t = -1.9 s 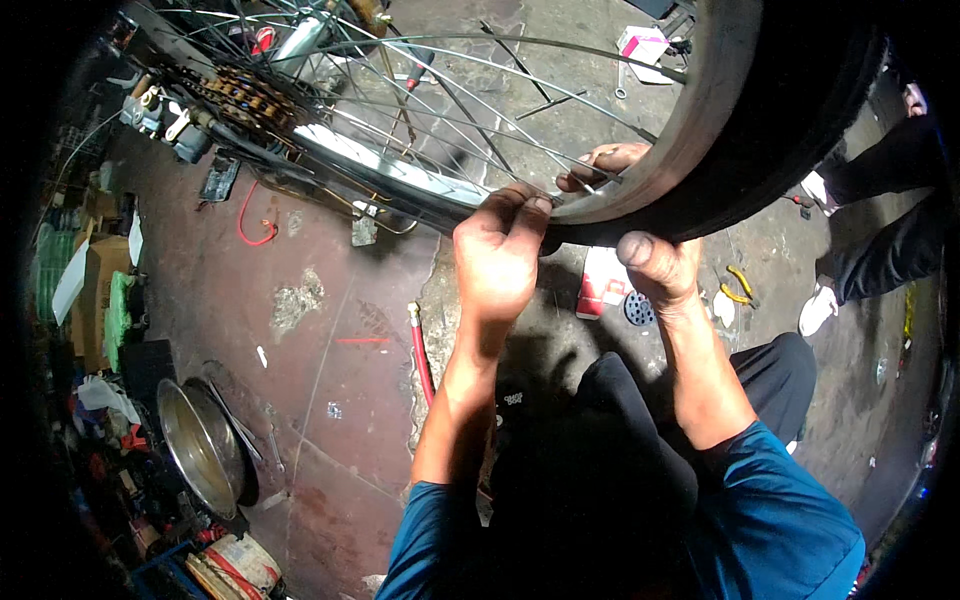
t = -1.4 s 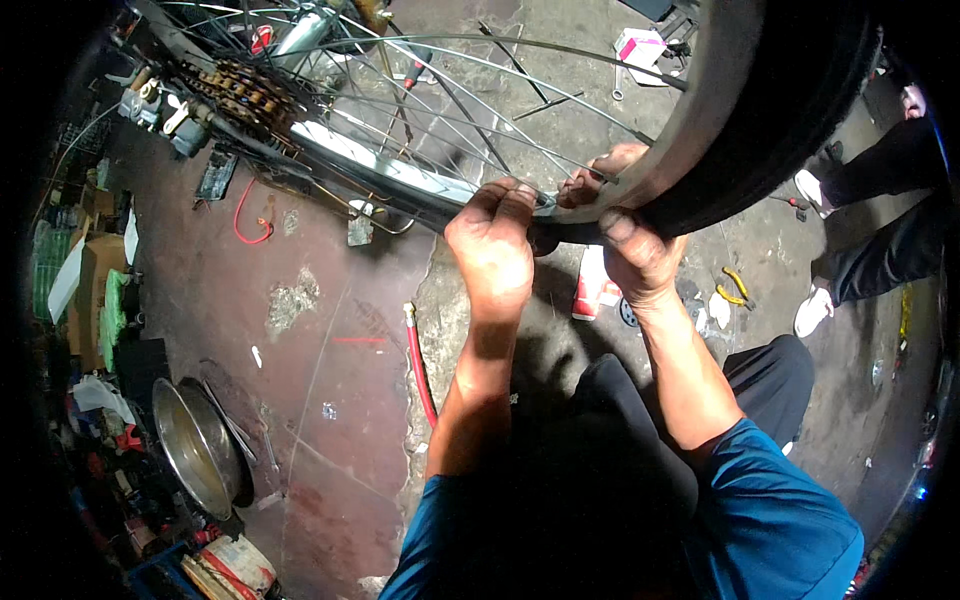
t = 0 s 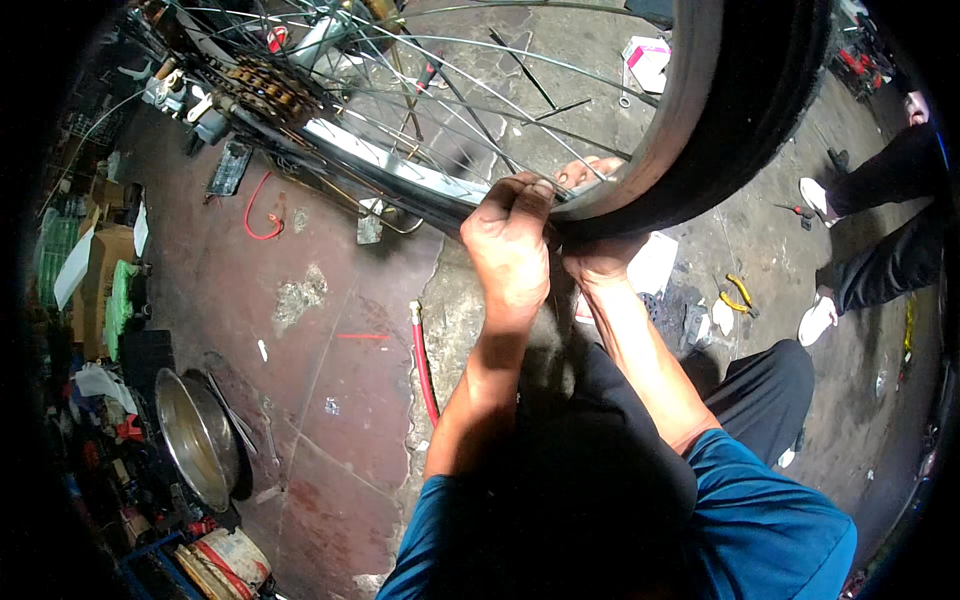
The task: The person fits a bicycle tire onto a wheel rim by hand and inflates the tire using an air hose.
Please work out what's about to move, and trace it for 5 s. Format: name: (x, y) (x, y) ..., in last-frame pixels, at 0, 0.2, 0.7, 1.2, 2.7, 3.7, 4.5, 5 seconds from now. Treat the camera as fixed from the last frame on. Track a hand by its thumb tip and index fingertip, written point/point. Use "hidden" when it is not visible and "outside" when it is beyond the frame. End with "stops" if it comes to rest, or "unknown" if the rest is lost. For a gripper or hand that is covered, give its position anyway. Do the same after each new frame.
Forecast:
bicycle wheel with black tire: (533, 105) (535, 107) (523, 110) (530, 125) (498, 105) (503, 104) (504, 99) (496, 98)
red air hose with brass nozzle: (422, 360) (422, 360) (422, 360) (411, 323) (524, 190) (537, 196) stops
left hand: (539, 187)/(545, 186) (540, 189)/(548, 188) (508, 276)/(487, 254) (422, 324)/(404, 317) (514, 209)/(515, 181) (527, 211)/(528, 177) stops
right hand: (592, 177)/(587, 170) (607, 178)/(589, 181) (584, 179)/(572, 187) (612, 160)/(572, 189) (586, 151)/(577, 178) (604, 148)/(592, 189) (603, 152)/(586, 188) (582, 159)/(576, 181)

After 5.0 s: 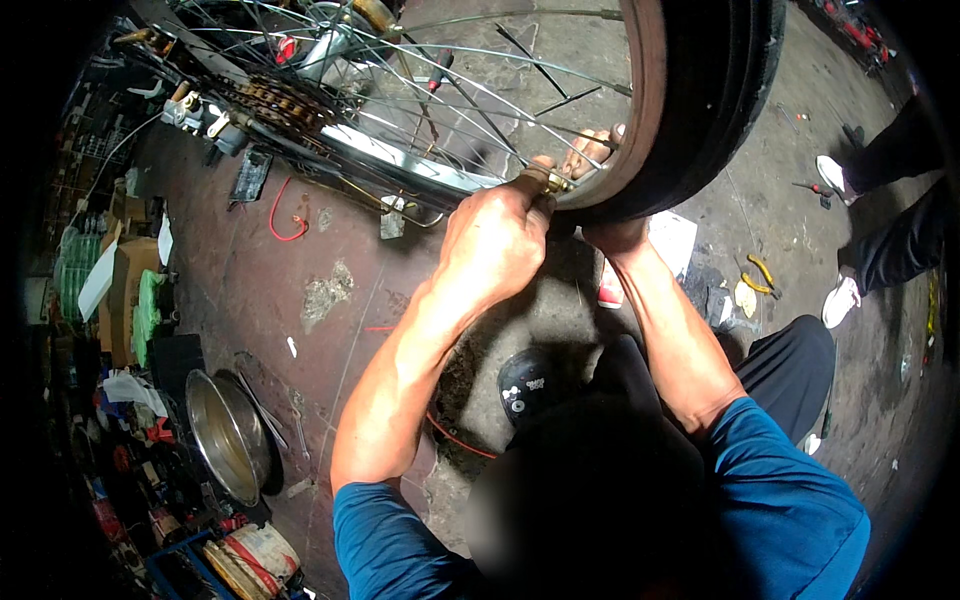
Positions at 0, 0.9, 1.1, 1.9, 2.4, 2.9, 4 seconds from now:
bicycle wheel with black tire: (502, 90) (516, 96) (519, 98) (535, 98) (547, 104) (539, 106) (449, 24)
red air hose with brass nozzle: (546, 181) (476, 208) (513, 272) (533, 335) (535, 334) (526, 335) (441, 353)
left hand: (543, 202)/(544, 166) (491, 220)/(478, 187) (522, 284)/(510, 253) (539, 339)/(535, 329) (541, 336)/(539, 334) (537, 334)/(537, 329) (450, 351)/(441, 343)
right hand: (590, 144)/(587, 165) (616, 218)/(623, 165) (604, 205)/(619, 160) (590, 206)/(610, 164) (607, 201)/(623, 157) (621, 212)/(628, 160) (763, 126)/(737, 19)

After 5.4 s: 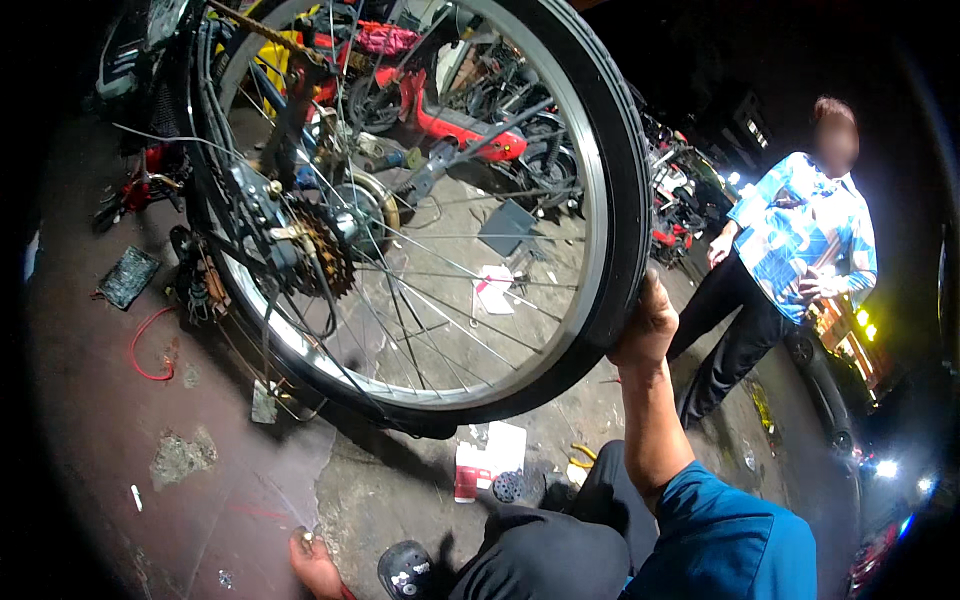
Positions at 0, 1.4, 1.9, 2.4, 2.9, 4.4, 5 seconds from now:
bicycle wheel with black tire: (413, 210) (419, 231) (442, 295) (410, 342) (392, 358) (384, 351) (421, 356)
red air hose with brass nozzle: (309, 543) (310, 540) (306, 542) (351, 598) (358, 597) outside (362, 576)
left hand: (316, 542)/(304, 529) (318, 541)/(304, 529) (316, 541)/(308, 534) (316, 539)/(304, 528) (321, 535)/(306, 525) (332, 539)/(308, 525) (281, 518)/(272, 502)
right hand: (661, 272)/(613, 252) (660, 268)/(623, 246) (672, 262)/(631, 240) (645, 294)/(624, 262) (594, 326)/(605, 284) (618, 299)/(618, 273) (645, 313)/(631, 290)

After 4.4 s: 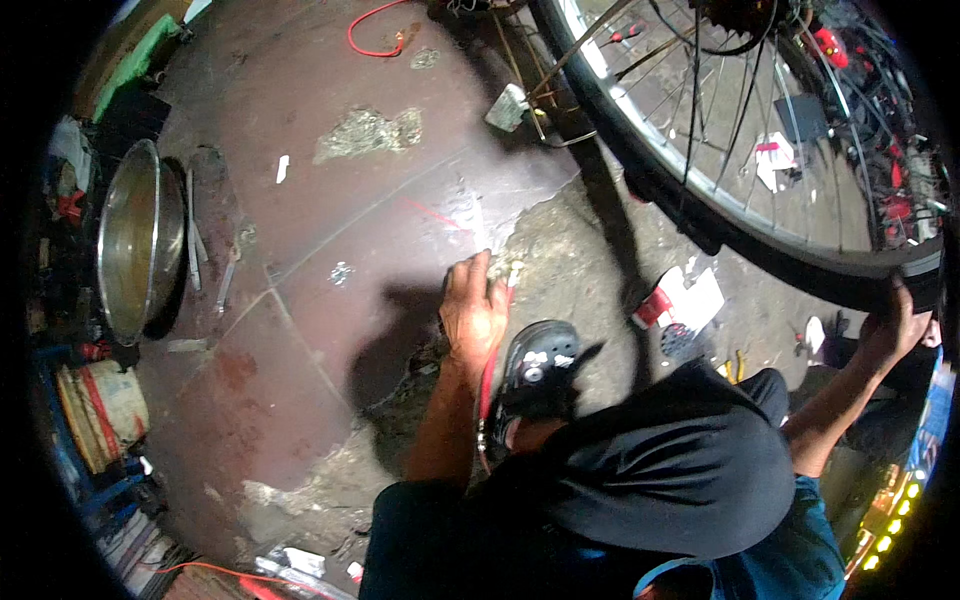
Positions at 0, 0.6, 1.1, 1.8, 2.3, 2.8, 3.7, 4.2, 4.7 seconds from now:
bicycle wheel with black tire: (750, 127) (799, 167) (720, 61) stops
red air hose with brass nozzle: (489, 372) (498, 330) stops
thin red plastic strip: (438, 216) (438, 216) (438, 216) (438, 215) (438, 214) (432, 208) (302, 257) hidden hidden
left hand: (496, 283)/(480, 256) (454, 235)/(455, 215) (448, 265)/(436, 227) (422, 232)/(420, 228) (437, 228)/(433, 223) (429, 226)/(422, 217) (280, 213)/(285, 214) unknown
right hand: (899, 281)/(909, 261) (899, 315)/(903, 284) (740, 275)/(737, 279) (620, 311)/(633, 310) (622, 300)/(634, 301) (622, 303)/(628, 303) (634, 294)/(635, 297) (639, 281)/(638, 280) (634, 295)/(636, 291)

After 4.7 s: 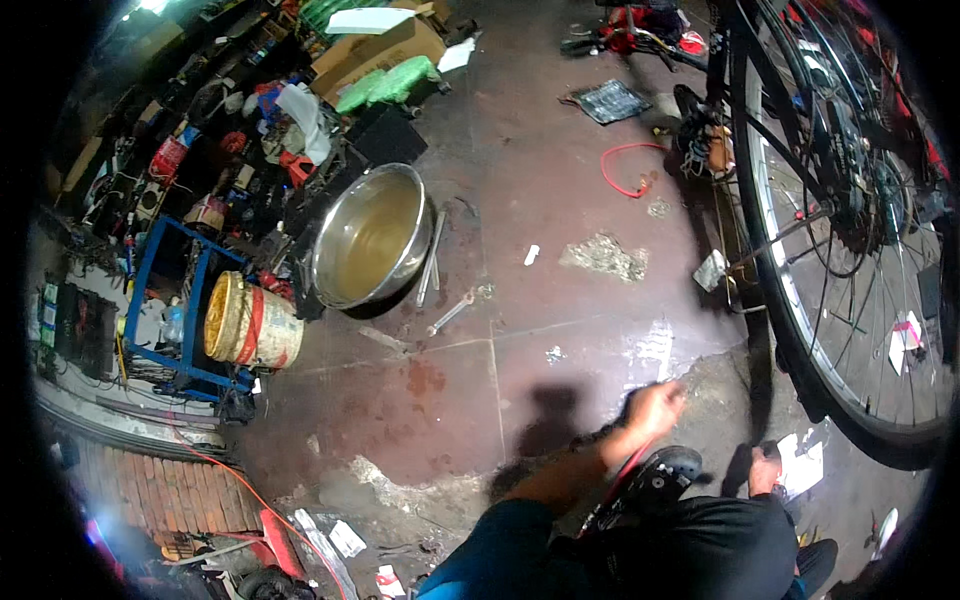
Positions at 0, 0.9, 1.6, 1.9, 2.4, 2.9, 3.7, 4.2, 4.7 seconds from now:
bicycle wheel with black tire: (852, 247) (852, 247) (852, 247) (852, 247) (852, 247) (852, 247) (891, 326) stops
small valve cap: hidden (787, 421) (792, 447) (788, 446) (775, 455) (806, 432) (858, 383) stops
left hand: (676, 397)/(674, 384) (780, 408)/(784, 403) (801, 441)/(804, 435) (793, 442)/(797, 436) (780, 443)/(782, 444) (840, 358)/(840, 357) (860, 371)/(861, 372) stops
right hand: (754, 449)/(758, 447) (811, 457)/(834, 445) (794, 455)/(795, 451) (787, 451)/(791, 447) (781, 469)/(778, 465) (831, 445)/(861, 427) (846, 439)/(868, 424) stops

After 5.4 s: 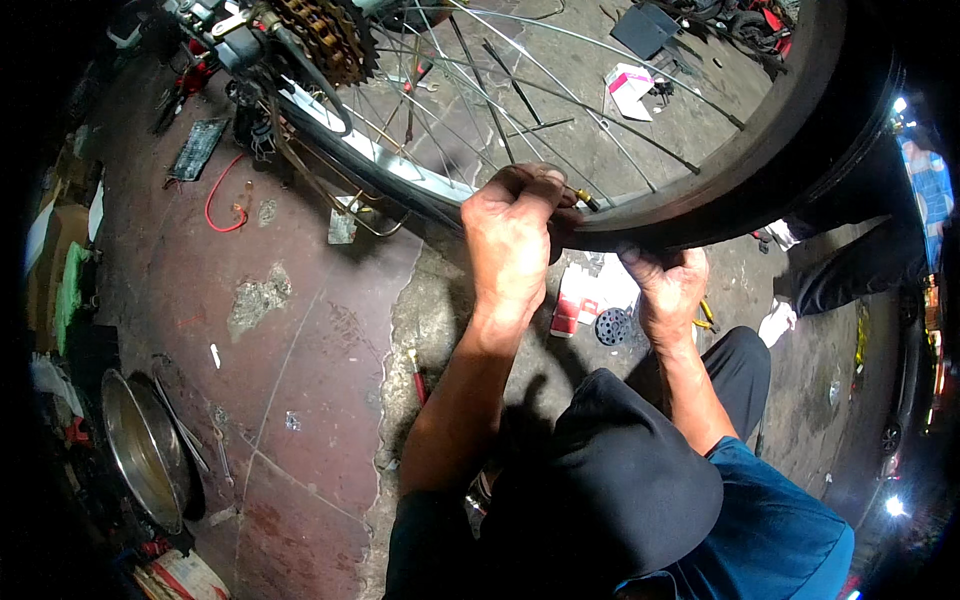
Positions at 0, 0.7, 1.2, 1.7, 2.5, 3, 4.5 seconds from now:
bicycle wheel with black tire: (570, 105) (566, 106) (569, 108) (560, 107) (527, 118) (526, 118) (536, 119)
left hand: (551, 177)/(560, 177) (550, 179)/(558, 180) (554, 179)/(562, 184) (565, 175)/(567, 187) (572, 177)/(576, 177) (579, 177)/(580, 181) (609, 181)/(607, 185)
right hand: (620, 249)/(640, 216) (617, 249)/(640, 216) (620, 250)/(640, 218) (625, 248)/(646, 220) (648, 234)/(664, 204) (653, 234)/(667, 202) (648, 236)/(659, 202)

